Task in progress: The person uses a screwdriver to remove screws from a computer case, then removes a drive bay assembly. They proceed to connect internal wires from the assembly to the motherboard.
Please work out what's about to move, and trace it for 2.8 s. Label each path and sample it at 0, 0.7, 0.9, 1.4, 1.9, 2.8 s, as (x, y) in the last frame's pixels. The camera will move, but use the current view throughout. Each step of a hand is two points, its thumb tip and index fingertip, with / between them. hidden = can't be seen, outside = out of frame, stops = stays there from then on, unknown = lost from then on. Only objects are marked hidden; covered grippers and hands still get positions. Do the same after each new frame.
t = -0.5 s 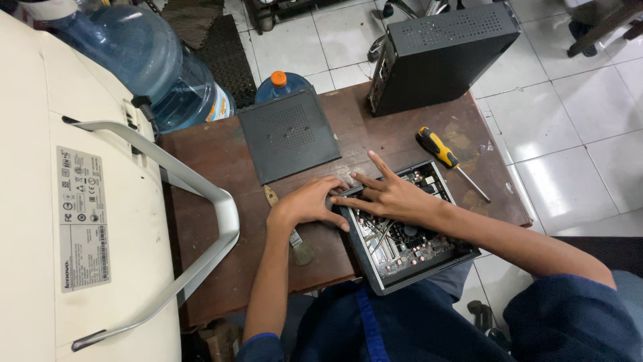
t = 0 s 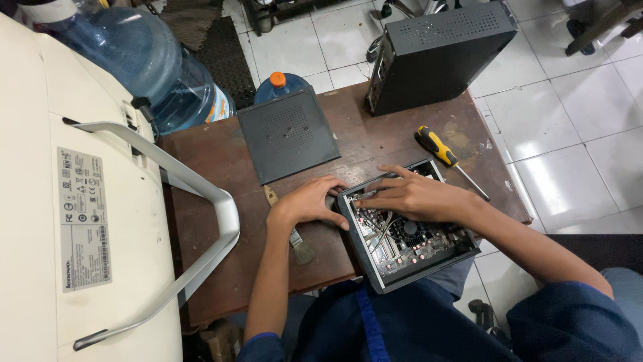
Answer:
left hand: (349, 232)/(348, 191) (349, 233)/(348, 193) (352, 231)/(351, 185) (369, 191)/(380, 186) (371, 189)/(370, 185) (359, 191)/(361, 184)
right hand: (385, 207)/(360, 206) (377, 195)/(366, 158) (376, 197)/(365, 159) (379, 195)/(367, 150) (377, 192)/(368, 158) (379, 191)/(365, 171)

